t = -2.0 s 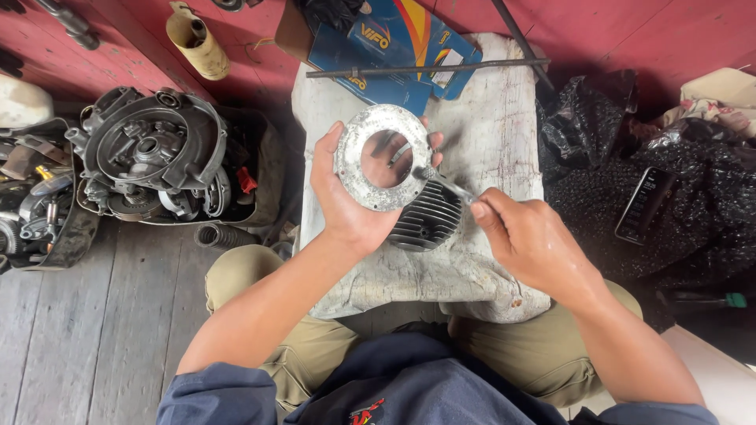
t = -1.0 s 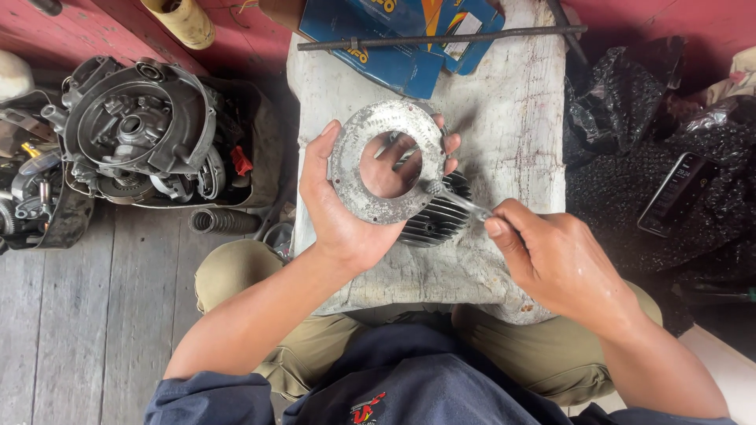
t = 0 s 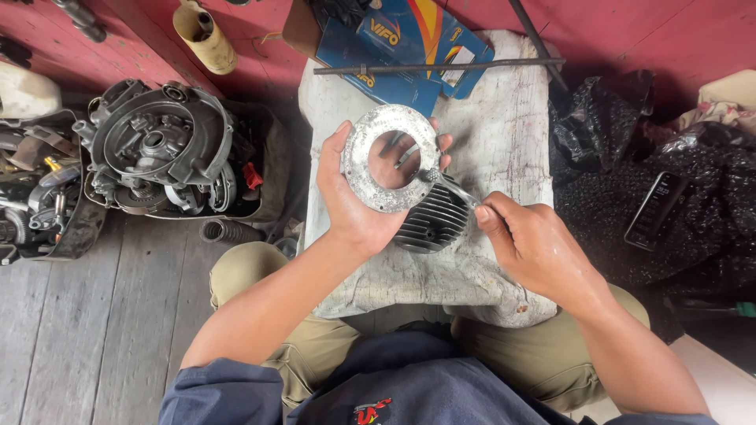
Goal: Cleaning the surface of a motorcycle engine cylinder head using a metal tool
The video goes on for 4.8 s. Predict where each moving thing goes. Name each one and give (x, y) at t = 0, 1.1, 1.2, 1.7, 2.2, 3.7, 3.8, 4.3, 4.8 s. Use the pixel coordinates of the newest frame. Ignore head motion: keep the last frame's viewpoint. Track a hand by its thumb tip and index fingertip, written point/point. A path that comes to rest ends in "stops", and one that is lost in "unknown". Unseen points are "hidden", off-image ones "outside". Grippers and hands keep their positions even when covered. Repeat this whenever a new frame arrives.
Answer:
round silver metal ring part: (390, 158) (392, 158) (392, 155) (389, 148) (390, 149) (403, 161) (410, 168) (434, 196) (427, 188)
toothbrush-like cleaning tool: (459, 192) (452, 209) (468, 194) (453, 207) (466, 198) (432, 228) (431, 227) (456, 194) (475, 176)
left hand: (349, 124)/(414, 125) (349, 123)/(417, 123) (348, 120)/(419, 121) (347, 117)/(415, 112) (347, 117)/(417, 114) (367, 129)/(426, 127) (378, 138)/(435, 134) (409, 161)/(459, 156) (402, 156)/(441, 157)
right hand: (480, 213)/(493, 229) (471, 227)/(483, 240) (485, 213)/(496, 229) (474, 226)/(489, 238) (484, 217)/(501, 231) (452, 243)/(464, 249) (451, 243)/(468, 249) (471, 215)/(473, 219) (488, 201)/(503, 224)

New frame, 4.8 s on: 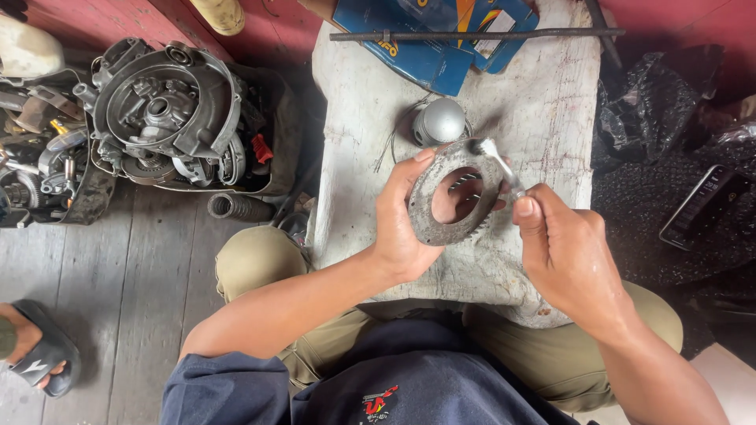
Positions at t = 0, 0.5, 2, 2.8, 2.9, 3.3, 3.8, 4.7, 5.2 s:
round silver metal ring part: (456, 192) (452, 186) (444, 183) (405, 150) (400, 148) (418, 165) (454, 200) (419, 163) (457, 203)
toothbrush-like cleaning tool: (509, 175) (451, 234) (514, 175) (462, 222) (473, 211) (501, 179) (474, 207) (499, 187) (461, 229)
left hand: (429, 154)/(474, 157) (427, 143)/(489, 143) (412, 142)/(482, 133) (361, 108)/(438, 103) (352, 109)/(429, 95) (376, 125)/(450, 116) (434, 157)/(487, 155) (374, 125)/(450, 115) (443, 165)/(494, 161)
right hand: (522, 205)/(536, 231) (472, 254)/(486, 261) (529, 205)/(533, 227) (485, 245)/(501, 254) (496, 236)/(510, 246) (518, 207)/(532, 231) (491, 233)/(493, 218) (516, 216)/(527, 231) (480, 250)/(488, 251)

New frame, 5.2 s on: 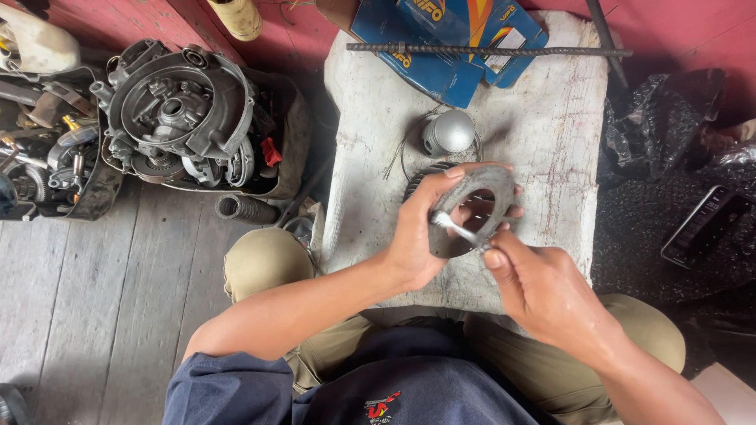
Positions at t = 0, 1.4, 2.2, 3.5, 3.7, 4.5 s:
round silver metal ring part: (471, 211) (475, 208) (454, 179) (435, 157) (429, 161) (472, 209)
toothbrush-like cleaning tool: (471, 237) (509, 195) (451, 243) (486, 215) (470, 232) (494, 206)
left hand: (459, 174)/(508, 172) (457, 154)/(503, 158) (418, 137)/(492, 138) (394, 121)/(458, 107) (389, 124)/(449, 108) (452, 174)/(501, 167)
right hand: (490, 259)/(498, 260) (535, 210)/(525, 236) (476, 262)/(486, 266) (505, 243)/(517, 246) (488, 254)/(500, 259) (514, 233)/(511, 224)

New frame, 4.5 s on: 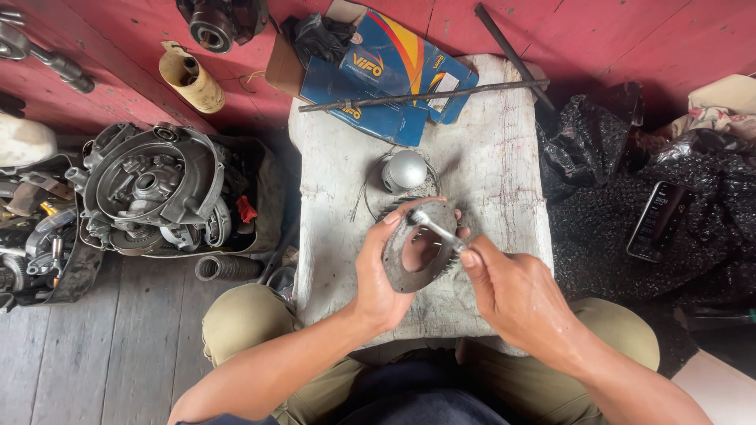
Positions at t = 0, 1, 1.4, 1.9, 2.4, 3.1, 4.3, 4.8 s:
round silver metal ring part: (421, 246) (400, 229) (421, 247) (380, 223) (384, 224) (408, 240) (417, 242) (394, 224)
toothbrush-like cleaning tool: (448, 237) (423, 273) (444, 242) (444, 244) (423, 272) (452, 236) (434, 276) (440, 268)
left hand: (397, 217)/(441, 204) (372, 206)/(420, 186) (399, 221)/(441, 207) (343, 203)/(394, 175) (349, 200)/(399, 180) (384, 215)/(428, 197) (395, 204)/(442, 204) (357, 190)/(419, 182)
right hand: (468, 260)/(466, 251) (444, 291)/(459, 295) (465, 266)/(471, 265) (461, 266)/(470, 272) (443, 291)/(458, 298) (470, 259)/(472, 270) (460, 290)/(472, 295) (462, 284)/(475, 287)

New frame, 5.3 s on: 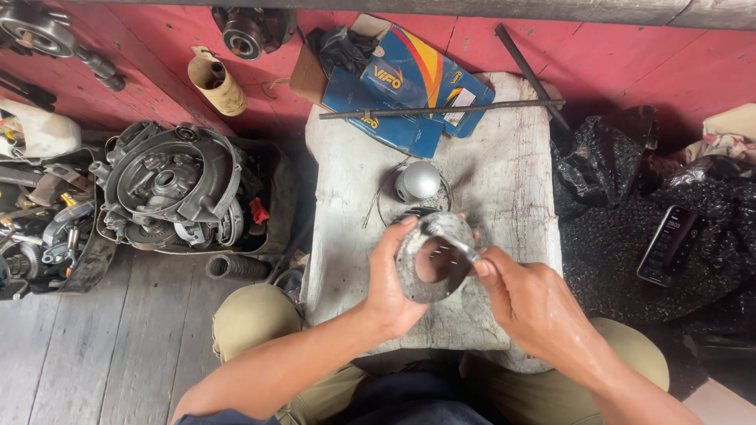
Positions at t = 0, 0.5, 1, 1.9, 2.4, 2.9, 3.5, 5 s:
round silver metal ring part: (435, 257) (390, 221) (436, 259) (388, 222) (427, 254) (401, 231) (424, 253) (427, 258)
toothbrush-like cleaning tool: (462, 247) (451, 267) (451, 257) (439, 274) (461, 241) (456, 263) (450, 277) (465, 246)
left hand: (413, 218)/(464, 218) (352, 191)/(404, 178) (414, 223)/(459, 221) (347, 190)/(405, 176) (404, 219)/(452, 213) (368, 196)/(426, 191) (400, 218)/(450, 214) (414, 222)/(458, 220)
right hand: (481, 269)/(481, 273) (471, 286)/(482, 293) (468, 278)/(477, 286) (461, 294)/(472, 302) (474, 265)/(481, 283) (477, 277)/(499, 296) (468, 293)/(478, 299) (480, 271)/(482, 289)

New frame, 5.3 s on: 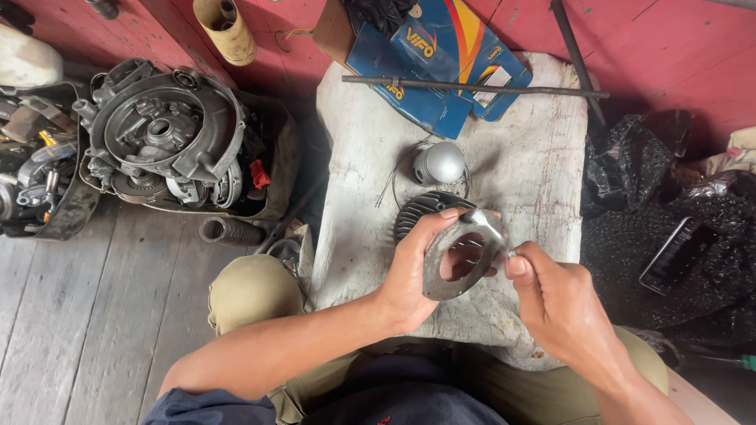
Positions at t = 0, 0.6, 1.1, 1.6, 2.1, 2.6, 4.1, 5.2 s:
toothbrush-like cleaning tool: (499, 238) (471, 273) (485, 266) (456, 301) (494, 263) (469, 286) (502, 247) (471, 290)
left hand: (455, 213)/(499, 222) (455, 218)/(501, 221) (455, 219)/(504, 224) (458, 228)/(501, 233) (458, 225)/(502, 230) (454, 224)/(498, 229) (455, 205)/(504, 224) (471, 220)/(513, 244)
right hand: (515, 265)/(516, 281) (497, 291)/(497, 290) (513, 281)/(504, 288) (484, 311)/(482, 306) (513, 283)/(509, 288) (489, 302)/(490, 301) (522, 266)/(527, 276) (496, 304)/(503, 310)

